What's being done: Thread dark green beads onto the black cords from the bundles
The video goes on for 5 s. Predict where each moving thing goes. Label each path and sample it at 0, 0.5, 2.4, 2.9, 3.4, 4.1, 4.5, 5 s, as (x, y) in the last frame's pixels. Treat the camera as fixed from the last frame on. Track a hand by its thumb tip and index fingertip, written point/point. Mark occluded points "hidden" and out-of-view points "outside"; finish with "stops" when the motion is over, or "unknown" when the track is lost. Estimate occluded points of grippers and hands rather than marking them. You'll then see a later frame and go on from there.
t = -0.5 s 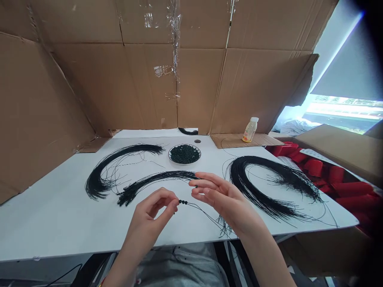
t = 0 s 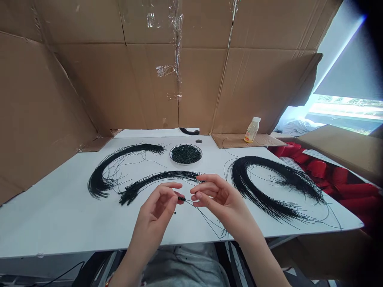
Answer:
black cord with dark green beads: (182, 199) (190, 204) hidden hidden (194, 208) (179, 205) (182, 208) (182, 210)
left hand: (176, 193)/(178, 201) (189, 199)/(190, 206) unknown
right hand: (196, 191)/(197, 180) (187, 194)/(191, 189) unknown

